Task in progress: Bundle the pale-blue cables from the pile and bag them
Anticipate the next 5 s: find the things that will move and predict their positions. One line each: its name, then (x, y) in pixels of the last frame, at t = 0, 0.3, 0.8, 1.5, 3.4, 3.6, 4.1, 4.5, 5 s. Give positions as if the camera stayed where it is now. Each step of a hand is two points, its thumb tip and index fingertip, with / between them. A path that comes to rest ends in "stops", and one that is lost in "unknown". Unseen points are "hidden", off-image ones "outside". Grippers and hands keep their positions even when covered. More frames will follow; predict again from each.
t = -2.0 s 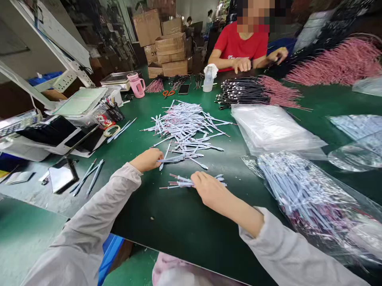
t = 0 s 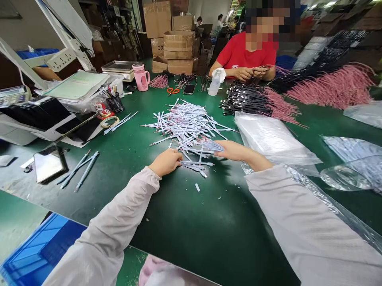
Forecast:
bundle of pale-blue cables: (208, 148) (197, 149) (193, 160) (227, 145) (302, 180) (310, 185) (310, 186) (306, 182) (277, 180)
small pale-blue plastic scrap: (198, 188) (198, 188) (198, 188) (198, 188) (198, 188) (238, 225) hidden hidden hidden
left hand: (180, 163)/(181, 163) (181, 163)/(181, 162) (183, 163)/(183, 161) (166, 153)/(164, 152) (221, 177)/(220, 162) (253, 208)/(249, 184) outside outside/(299, 240) (171, 184)/(165, 165)
right hand: (217, 153)/(211, 151) (202, 157)/(198, 151) (192, 165)/(195, 161) (212, 153)/(210, 158) (313, 167)/(294, 169) (325, 170)/(306, 171) (321, 172)/(302, 174) (303, 167)/(290, 169) (270, 167)/(256, 169)

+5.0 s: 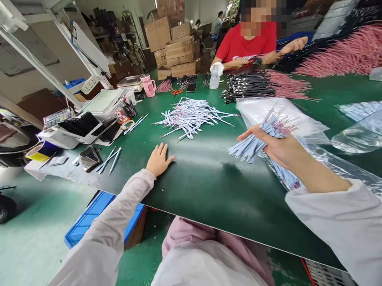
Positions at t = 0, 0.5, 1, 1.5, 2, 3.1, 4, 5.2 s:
bundle of pale-blue cables: (260, 138) (241, 134) (220, 162) (209, 152) (209, 153) (214, 154) (210, 157) (212, 158)
right hand: (252, 128)/(245, 135) (234, 126)/(233, 131) (220, 159)/(210, 158) (220, 142)/(219, 144) (223, 144)/(219, 145) (229, 137)/(224, 144) (230, 139)/(227, 145) (230, 140)/(228, 147)

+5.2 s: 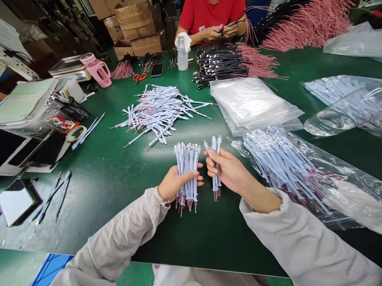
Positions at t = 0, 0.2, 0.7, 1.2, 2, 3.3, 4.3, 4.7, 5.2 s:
right hand: (208, 148)/(207, 155) (200, 160)/(205, 164) (197, 163)/(200, 165) (199, 161)/(203, 164) (208, 150)/(210, 158) (201, 163)/(203, 166) (199, 160)/(206, 166) (199, 162)/(203, 166) (196, 170)/(193, 167)

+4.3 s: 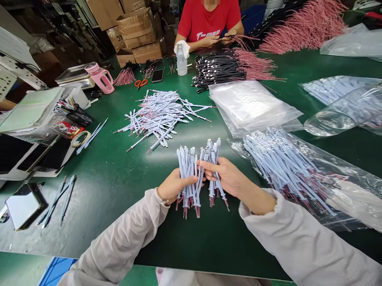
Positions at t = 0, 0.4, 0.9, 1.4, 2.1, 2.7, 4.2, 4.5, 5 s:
right hand: (199, 162)/(206, 168) (199, 164)/(204, 168) (196, 172)/(194, 170) (196, 173)/(192, 169) (196, 173)/(193, 168) (197, 173)/(192, 168) (196, 171)/(192, 168) (196, 169)/(192, 169) (205, 154)/(208, 162)

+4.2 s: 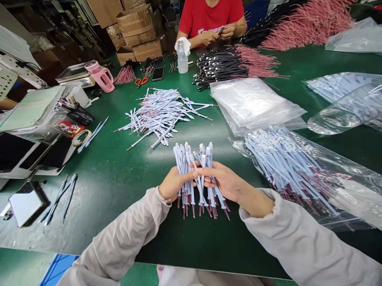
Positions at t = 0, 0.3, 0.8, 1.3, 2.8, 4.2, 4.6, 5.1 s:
bundle of pale-blue cables: (198, 176) (198, 176) (201, 174) (201, 177) (205, 175) (206, 171) (203, 174) (209, 173)
left hand: (201, 172)/(200, 168) (201, 172)/(199, 170) (203, 173)/(201, 170) (205, 179)/(202, 177) (202, 173)/(202, 173) (196, 168)/(192, 166) (199, 170)/(195, 164) (194, 166)/(194, 162)
right hand: (197, 170)/(193, 166) (197, 168)/(193, 167) (206, 153)/(209, 161) (198, 167)/(203, 171) (202, 158)/(214, 168) (208, 152)/(206, 154) (198, 167)/(203, 170) (202, 158)/(202, 160)

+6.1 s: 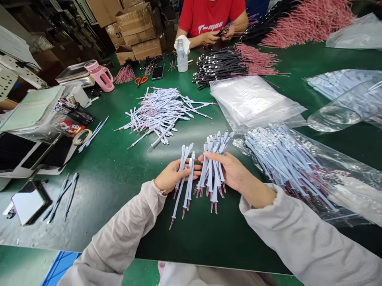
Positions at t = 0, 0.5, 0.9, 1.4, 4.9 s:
bundle of pale-blue cables: (209, 171) (210, 173) (211, 173) (206, 179) (282, 225)
left hand: (197, 170)/(197, 161) (198, 175)/(200, 163) (191, 164)/(189, 150) (183, 155)/(188, 148) unknown
right hand: (204, 154)/(204, 157) (198, 166)/(211, 176) (199, 160)/(200, 163) (192, 166)/(193, 169) (284, 262)/(262, 232)

